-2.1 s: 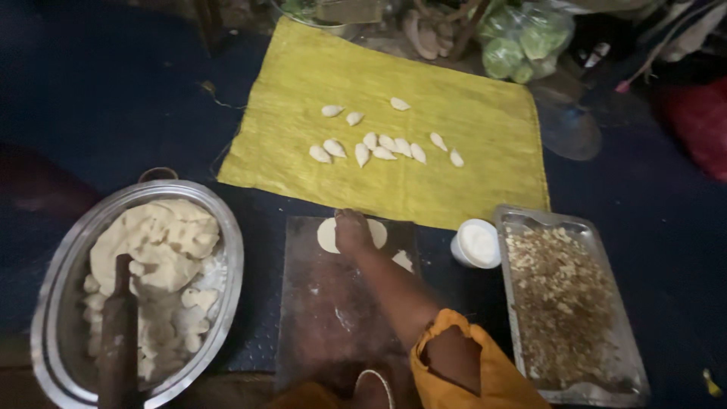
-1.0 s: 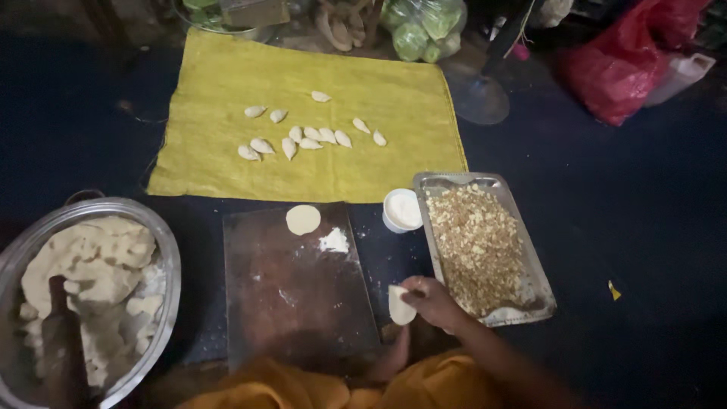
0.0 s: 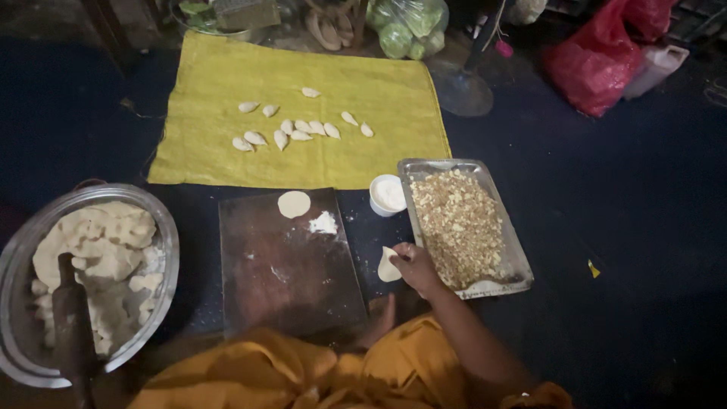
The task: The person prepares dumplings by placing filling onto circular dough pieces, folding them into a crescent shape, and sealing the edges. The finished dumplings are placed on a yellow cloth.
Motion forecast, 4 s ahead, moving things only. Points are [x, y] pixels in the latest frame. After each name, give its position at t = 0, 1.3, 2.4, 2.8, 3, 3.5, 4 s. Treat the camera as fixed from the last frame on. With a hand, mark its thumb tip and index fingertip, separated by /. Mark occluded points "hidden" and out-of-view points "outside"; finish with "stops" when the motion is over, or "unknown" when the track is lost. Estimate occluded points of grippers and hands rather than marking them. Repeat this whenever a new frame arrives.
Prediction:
round dough wrapper (dumpling): [390, 265] [314, 279] [334, 279] [362, 272] [396, 258] [437, 247] [427, 244]
left hand: [392, 297]/[398, 296] [266, 277]/[308, 268] [320, 264]/[340, 264] [360, 259]/[366, 264] [392, 243]/[400, 248] [429, 231]/[444, 236] [430, 234]/[435, 235]
right hand: [391, 258]/[391, 254] [443, 271]/[448, 261] [448, 254]/[448, 241] [435, 259]/[432, 249] [441, 254]/[439, 245] [444, 237]/[441, 232] [471, 241]/[474, 232]

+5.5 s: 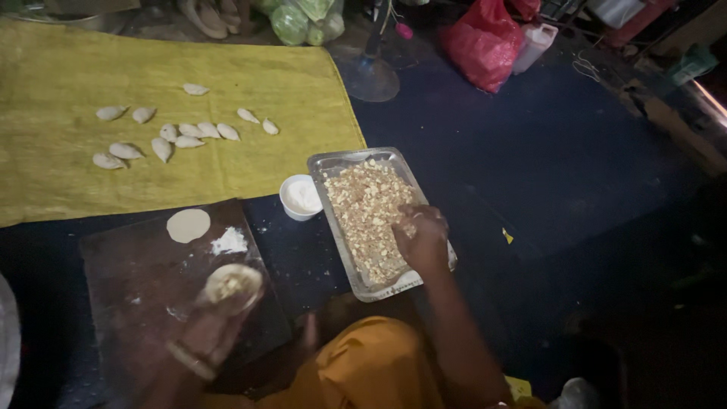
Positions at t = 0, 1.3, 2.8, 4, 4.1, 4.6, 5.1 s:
round dough wrapper (dumpling): [234, 285] [195, 295] [206, 297] [211, 296] stops
left hand: [247, 290]/[248, 276] [202, 293]/[213, 286] [216, 299]/[213, 288] [212, 299]/[209, 292] [215, 302]/[211, 286] [211, 295]/[212, 288] [211, 298]/[214, 294]
right hand: [397, 223]/[400, 205] [217, 283]/[217, 276] [214, 286]/[210, 277] [217, 291]/[218, 285] [221, 293]/[223, 287] [219, 302]/[210, 289] [222, 299]/[219, 294]

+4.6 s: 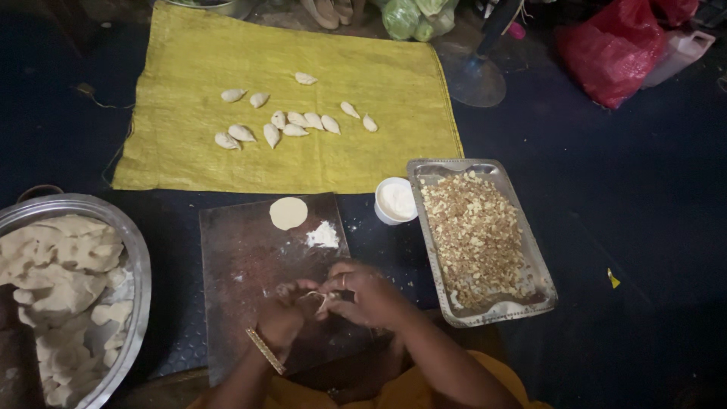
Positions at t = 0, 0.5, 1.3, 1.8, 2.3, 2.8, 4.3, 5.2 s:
round dough wrapper (dumpling): [319, 302] [321, 305] [327, 304] [329, 305] [325, 283] [328, 287] [315, 291] [318, 286]
left hand: [319, 298]/[319, 290] [317, 300]/[319, 296] [321, 301]/[319, 301] [319, 298]/[316, 297] [315, 284]/[328, 274] [319, 290]/[324, 278] [312, 286]/[320, 285] [316, 292]/[323, 287]
right hand: [331, 310]/[324, 294] [333, 306]/[330, 301] [332, 301]/[329, 296] [332, 302]/[330, 297] [338, 279]/[334, 274] [334, 277]/[335, 274] [323, 293]/[325, 292] [324, 287]/[322, 282]

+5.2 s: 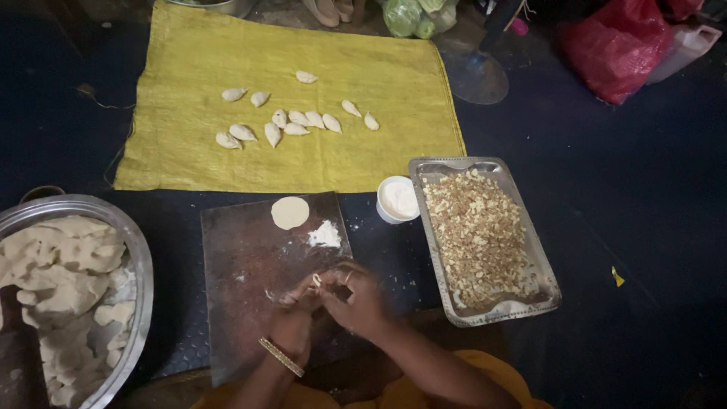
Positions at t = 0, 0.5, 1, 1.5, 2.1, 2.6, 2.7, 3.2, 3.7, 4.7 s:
round dough wrapper (dumpling): [318, 286] [329, 292] [333, 295] [335, 315] [329, 313] [330, 316] [333, 313] [333, 306] [327, 320] [361, 214]
left hand: [316, 292]/[323, 287] [333, 304]/[333, 298] [337, 308]/[340, 286] [326, 290]/[342, 298] [323, 291]/[343, 294] [328, 292]/[346, 295] [337, 302]/[347, 291] [311, 280]/[346, 279] [290, 281]/[334, 293] [318, 286]/[325, 284]
right hand: [324, 288]/[322, 283] [329, 284]/[331, 281] [332, 278]/[331, 275] [336, 288]/[331, 284] [339, 288]/[335, 286] [335, 280]/[340, 281] [334, 279]/[338, 279] [349, 256]/[348, 241] [313, 281]/[319, 242] [385, 199]/[365, 199]

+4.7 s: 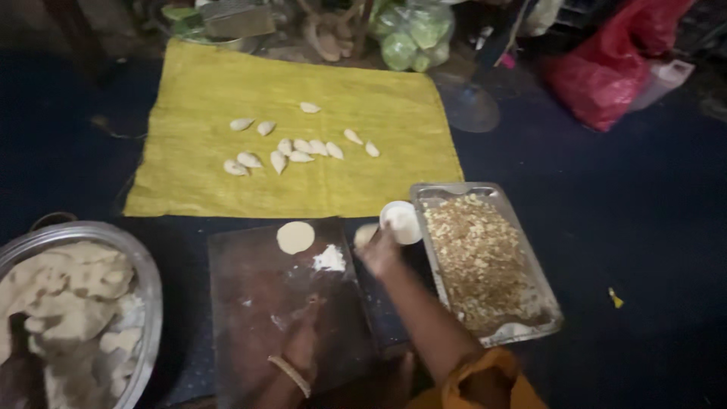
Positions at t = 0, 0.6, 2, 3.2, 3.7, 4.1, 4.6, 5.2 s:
round dough wrapper (dumpling): [366, 236] [373, 164] stops
round dough wrapper (dumpling): [295, 236] [288, 229] [253, 260] [337, 313] [441, 303] [480, 303] [512, 295] [502, 295]
left hand: [327, 306]/[333, 304] [350, 339]/[350, 338] [242, 279]/[267, 270] [309, 301]/[319, 304] [408, 291]/[416, 294] [447, 286]/[458, 287] [463, 278]/[480, 284] [442, 273]/[465, 276]
right hand: [390, 221]/[371, 221] [300, 227]/[307, 217] [268, 261]/[269, 263] [473, 305]/[467, 290] [477, 316]/[472, 310] [493, 298]/[488, 288] [493, 295]/[488, 288] [489, 312]/[490, 300]

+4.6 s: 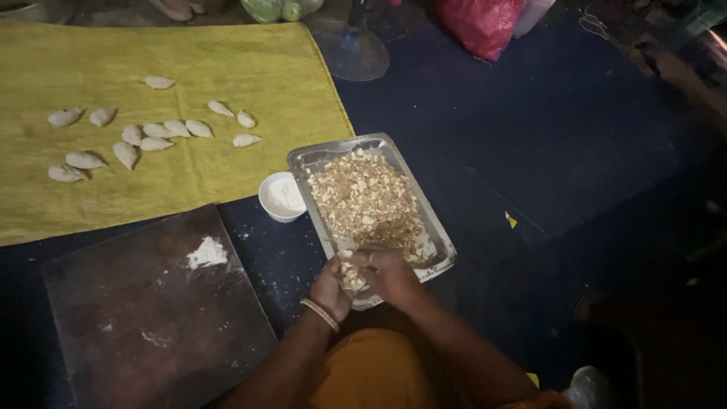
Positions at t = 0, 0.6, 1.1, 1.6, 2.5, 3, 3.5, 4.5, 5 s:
round dough wrapper (dumpling): [351, 273] [331, 274] [303, 294] [169, 352] [152, 344] [167, 351] [170, 355] [170, 349] [175, 345]
left hand: [334, 254]/[353, 256] [306, 256]/[333, 252] [303, 287]/[309, 277] [124, 344]/[167, 326] [146, 330]/[171, 324] [183, 344]/[186, 346] [168, 343]/[181, 339] [185, 348]/[181, 336] [177, 344]/[182, 335]
right hand: [359, 267]/[354, 260] [354, 287]/[355, 273] [375, 266]/[379, 252] [203, 371]/[198, 326] [172, 348]/[169, 330] [179, 343]/[180, 334] [189, 336]/[179, 322] [185, 340]/[182, 331] [187, 337]/[181, 329]

